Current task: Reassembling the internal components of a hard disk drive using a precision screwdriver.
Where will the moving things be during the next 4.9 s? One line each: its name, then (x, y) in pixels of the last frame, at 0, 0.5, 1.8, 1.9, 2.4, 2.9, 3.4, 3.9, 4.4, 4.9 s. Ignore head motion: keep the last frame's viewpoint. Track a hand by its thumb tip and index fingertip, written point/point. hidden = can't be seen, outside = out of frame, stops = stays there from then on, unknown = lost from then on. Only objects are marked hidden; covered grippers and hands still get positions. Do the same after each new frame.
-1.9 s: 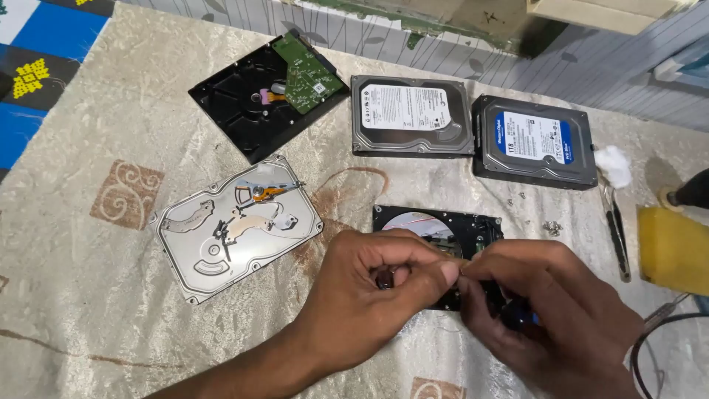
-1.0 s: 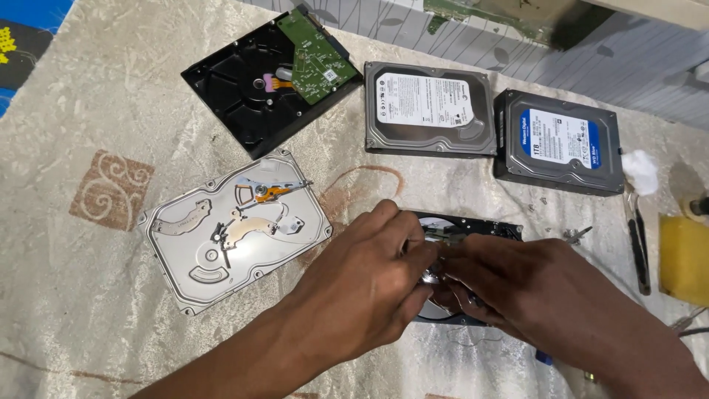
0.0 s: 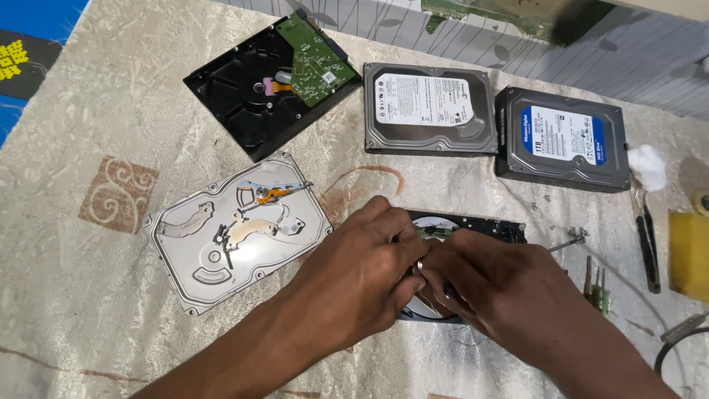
precision screwdriver with dark blue handle: (450, 290) (482, 286) (465, 297) (468, 292) (472, 296) (473, 293) (474, 293) (473, 310) (470, 315) (467, 322)
left hand: (415, 282)/(426, 261) (422, 286)/(447, 246) (430, 272)/(433, 261) (429, 270)/(433, 260) (429, 276)/(438, 255) (426, 279)/(441, 255) (424, 274)/(434, 262) (422, 271)/(437, 258) (422, 271)/(432, 266) (421, 277)/(425, 271)
right hand: (425, 279)/(439, 274) (456, 286)/(440, 259) (451, 292)/(443, 266) (451, 290)/(442, 262) (452, 292)/(435, 271) (446, 283)/(436, 274) (466, 288)/(442, 262) (455, 290)/(435, 269) (458, 294)/(439, 273) (451, 299)/(437, 276)

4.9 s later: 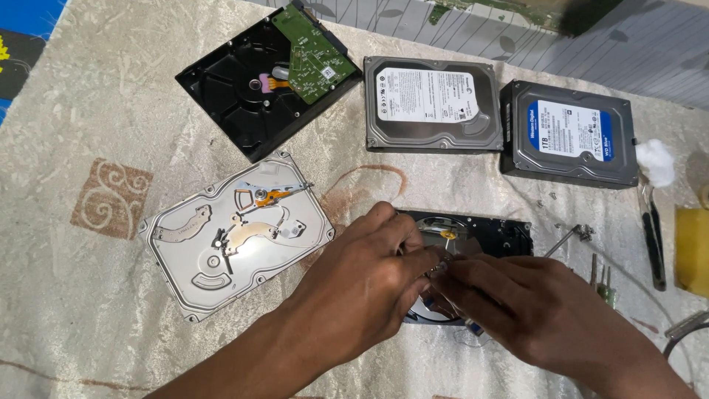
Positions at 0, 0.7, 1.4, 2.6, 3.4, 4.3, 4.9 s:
precision screwdriver with dark blue handle: (472, 325) (474, 313) (470, 316) (490, 301) (484, 311) (563, 280) (550, 282)
left hand: (425, 279)/(429, 273) (425, 281)/(442, 258) (432, 276)/(445, 259) (425, 282)/(445, 255) (427, 274)/(444, 258) (436, 286)/(450, 283) (449, 286)/(450, 271)
right hand: (455, 301)/(441, 278) (460, 287)/(445, 273) (457, 292)/(443, 276) (474, 292)/(447, 270) (485, 293)/(442, 269) (537, 303)/(527, 238) (526, 303)/(525, 260)

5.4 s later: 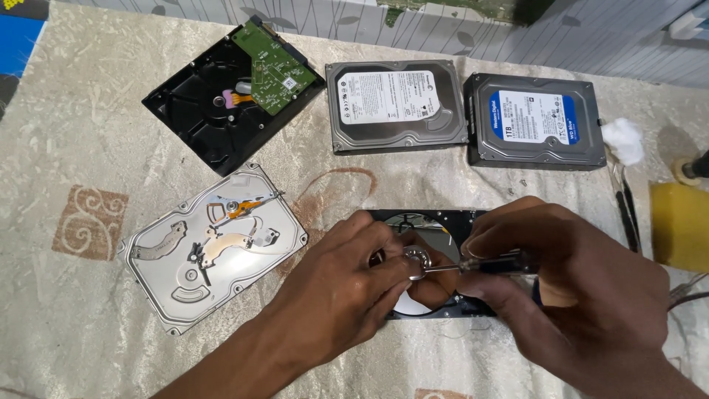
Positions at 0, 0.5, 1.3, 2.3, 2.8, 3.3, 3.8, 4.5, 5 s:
precision screwdriver with dark blue handle: (487, 265) (482, 261) (468, 288) (460, 295) (466, 294) (481, 292) (481, 298) (466, 292) (441, 266)
left hand: (407, 279)/(423, 266) (414, 277)/(412, 272) (407, 281)/(412, 272) (434, 287)/(436, 272) (417, 281)/(436, 248) (406, 281)/(441, 245) (409, 281)/(432, 245) (416, 284)/(429, 248) (416, 286)/(426, 252)
right hand: (458, 274)/(486, 243) (458, 275)/(480, 244) (441, 311)/(459, 264) (418, 350)/(452, 238) (465, 323)/(459, 282) (445, 322)/(465, 254) (481, 326)/(459, 276) (521, 337)/(465, 262) (452, 260)/(506, 263)

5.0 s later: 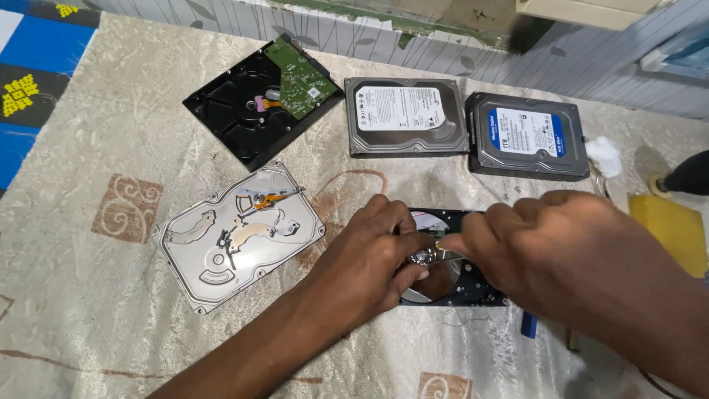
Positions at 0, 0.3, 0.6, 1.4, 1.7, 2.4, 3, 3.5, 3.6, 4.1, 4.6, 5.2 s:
precision screwdriver with dark blue handle: (449, 256) (440, 253) (480, 255) (481, 258) (483, 256) (474, 256) (466, 257) (467, 261) (466, 262) (460, 257) (455, 271) (453, 270)
right hand: (459, 250)/(507, 253) (502, 266)/(479, 268) (489, 301)/(473, 265) (492, 306)/(470, 267) (497, 307)/(470, 265) (475, 259)/(500, 260) (498, 265)/(496, 259) (508, 282)/(482, 254) (500, 279)/(479, 251) (463, 243)/(515, 275) (473, 291)/(497, 278) (460, 313)/(485, 301)

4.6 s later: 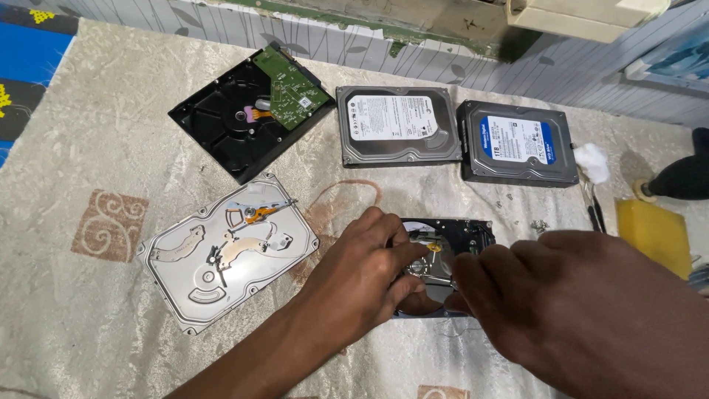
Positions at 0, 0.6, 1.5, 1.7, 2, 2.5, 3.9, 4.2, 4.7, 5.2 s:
precision screwdriver with dark blue handle: (448, 284) (446, 283) (443, 282) (444, 281) (449, 289) (465, 298) (696, 256) outside outside outside
left hand: (421, 286)/(426, 258) (423, 285)/(424, 257) (399, 278)/(439, 260) (408, 292)/(425, 269) (414, 283)/(440, 258) (415, 283)/(433, 246) (434, 252)/(441, 217) (435, 253)/(440, 232) (475, 276)/(486, 250) (522, 226)/(524, 224)
right hand: (466, 304)/(490, 290) (455, 328)/(479, 315) (443, 300)/(466, 289) (464, 309)/(447, 281) (451, 311)/(434, 311) (441, 325)/(440, 286) outside outside outside outside

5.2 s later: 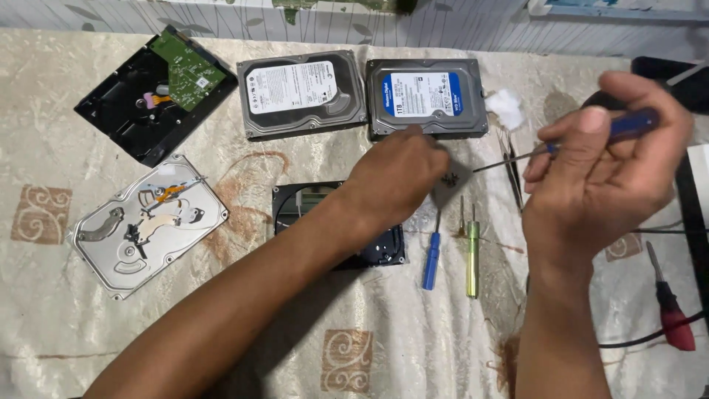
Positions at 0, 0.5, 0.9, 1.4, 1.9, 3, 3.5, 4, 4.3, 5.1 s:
precision screwdriver with dark blue handle: (571, 143) (601, 162) (551, 153) (549, 148) (534, 153) (342, 233) (324, 248) (359, 229) (353, 228) (337, 228)
left hand: (428, 179)/(432, 176) (428, 180)/(439, 172) (442, 174)/(439, 183) (457, 152)/(422, 168) (420, 177)/(426, 172) (310, 232)/(307, 209) (310, 239)/(304, 220) (306, 291)/(302, 167) (311, 279)/(316, 174) (315, 237)/(310, 185)
right hand: (600, 105)/(608, 88) (641, 126)/(648, 100) (582, 116)/(590, 101) (573, 114)/(584, 101) (552, 121)/(569, 108) (328, 231)/(323, 219) (322, 239)/(300, 230) (351, 230)/(343, 217) (349, 230)/(341, 218) (343, 225)/(329, 219)

